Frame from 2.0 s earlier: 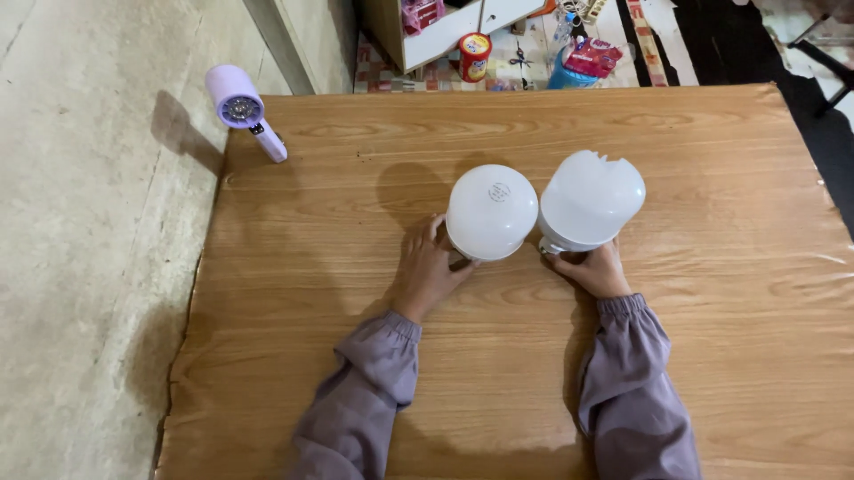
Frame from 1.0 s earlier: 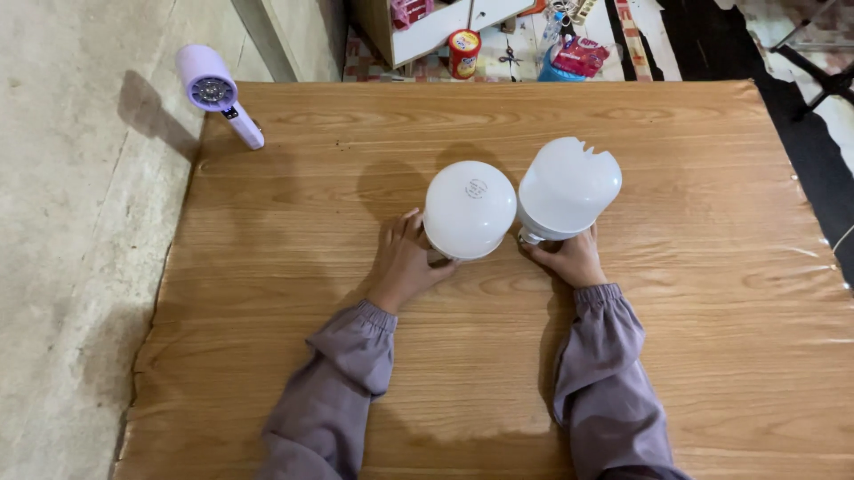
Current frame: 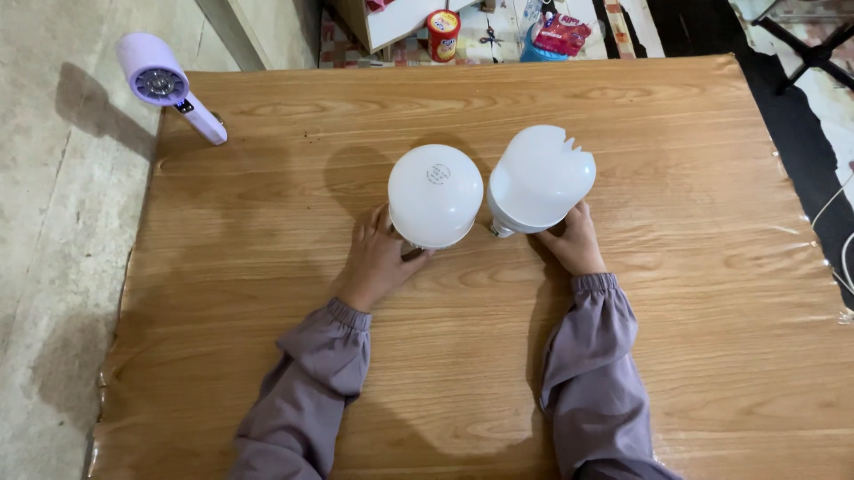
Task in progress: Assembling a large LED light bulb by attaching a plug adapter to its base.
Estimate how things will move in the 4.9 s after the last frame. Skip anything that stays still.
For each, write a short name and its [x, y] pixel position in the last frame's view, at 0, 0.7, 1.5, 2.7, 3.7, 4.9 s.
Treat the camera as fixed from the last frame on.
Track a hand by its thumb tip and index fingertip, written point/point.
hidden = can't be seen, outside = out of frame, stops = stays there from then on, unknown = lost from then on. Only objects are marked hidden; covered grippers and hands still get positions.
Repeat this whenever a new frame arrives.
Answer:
intact white LED bulb: [434, 197] [442, 201] [448, 202] stops
left hand: [432, 254]/[413, 211] [437, 261]/[416, 218] [438, 261]/[416, 215] [439, 263]/[419, 227] [407, 247]/[414, 224] [396, 248]/[411, 221]

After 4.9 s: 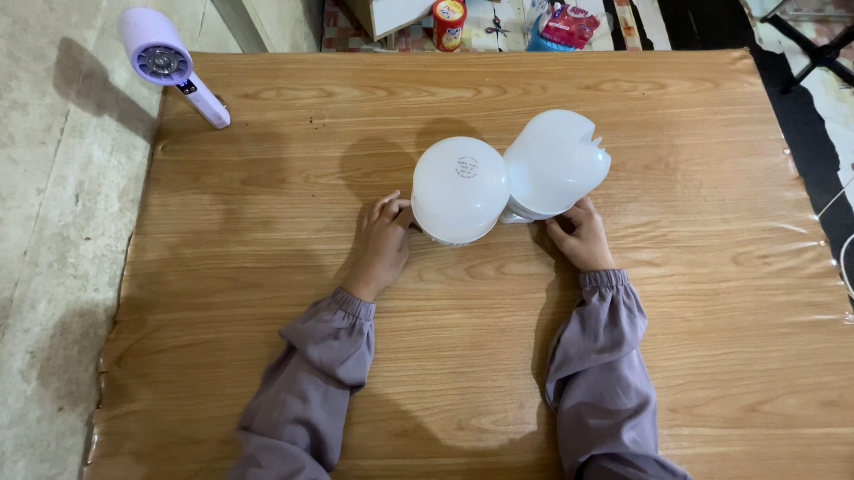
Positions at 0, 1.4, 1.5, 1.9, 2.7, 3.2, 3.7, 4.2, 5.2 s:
left hand: [400, 235]/[416, 208] [406, 234]/[421, 222] [405, 233]/[421, 221] [404, 232]/[421, 221] [421, 238]/[425, 215] [431, 250]/[424, 209] [451, 260]/[426, 209] stops
right hand: [548, 220]/[546, 207] [550, 221]/[548, 202] [550, 222]/[549, 201] [552, 222]/[548, 202] [541, 224]/[543, 195] [513, 241]/[524, 202] stops

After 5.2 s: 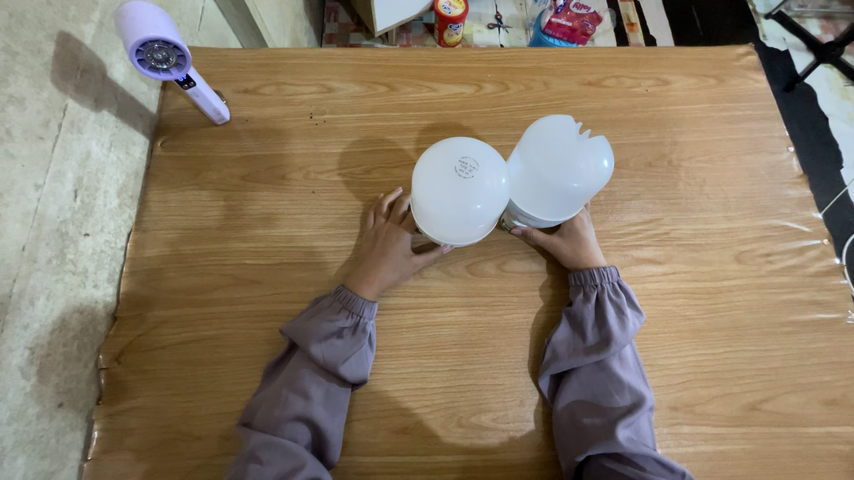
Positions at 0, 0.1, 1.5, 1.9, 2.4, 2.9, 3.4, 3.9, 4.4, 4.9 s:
left hand: [449, 252]/[428, 206] [449, 252]/[428, 208] [453, 257]/[432, 200] [450, 253]/[431, 201] [442, 253]/[429, 202] [441, 251]/[432, 210] [447, 251]/[433, 207] [449, 250]/[433, 207] [448, 252]/[432, 198] [453, 252]/[419, 183]

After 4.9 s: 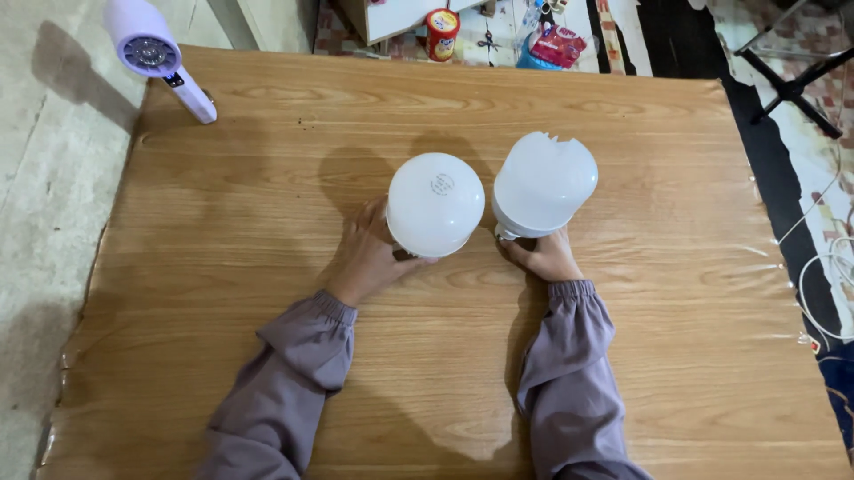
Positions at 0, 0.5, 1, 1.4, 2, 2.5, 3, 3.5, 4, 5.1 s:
intact white LED bulb: [435, 205] [429, 206] [423, 206] [418, 209] [449, 221] [479, 343] [512, 352] [523, 330] [514, 324] [515, 345]
white plug adapter socket: hidden hidden hidden hidden [397, 250] [403, 315] [413, 336] [433, 338] [425, 324] [424, 332]
left hand: [434, 263]/[404, 194] [423, 257]/[414, 217] [417, 259]/[412, 225] [421, 262]/[413, 228] [413, 272]/[404, 221] [421, 335]/[412, 295] [427, 338]/[443, 334] [456, 342]/[461, 361] [436, 328]/[440, 305] [434, 340]/[437, 315]
right hand: [502, 247]/[509, 211] [498, 245]/[505, 209] [498, 244]/[505, 209] [495, 244]/[503, 213] [532, 314]/[570, 270] [578, 392]/[537, 299] [574, 412]/[582, 295] [591, 353]/[541, 291] [571, 356]/[525, 314] [575, 368]/[538, 309]

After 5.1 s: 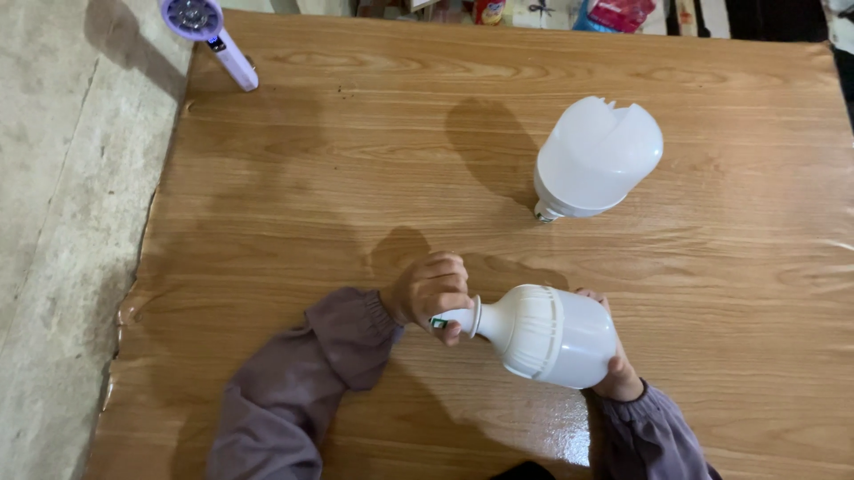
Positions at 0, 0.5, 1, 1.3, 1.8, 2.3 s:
left hand: [466, 325]/[470, 300] [457, 313]/[462, 288] [470, 318]/[471, 297] [456, 305]/[463, 282] [473, 319]/[474, 295] [467, 308]/[471, 285]
right hand: [617, 362]/[579, 297] [600, 368]/[590, 280] [609, 356]/[593, 274] [583, 387]/[591, 276] [624, 356]/[585, 278] [605, 365]/[586, 281]

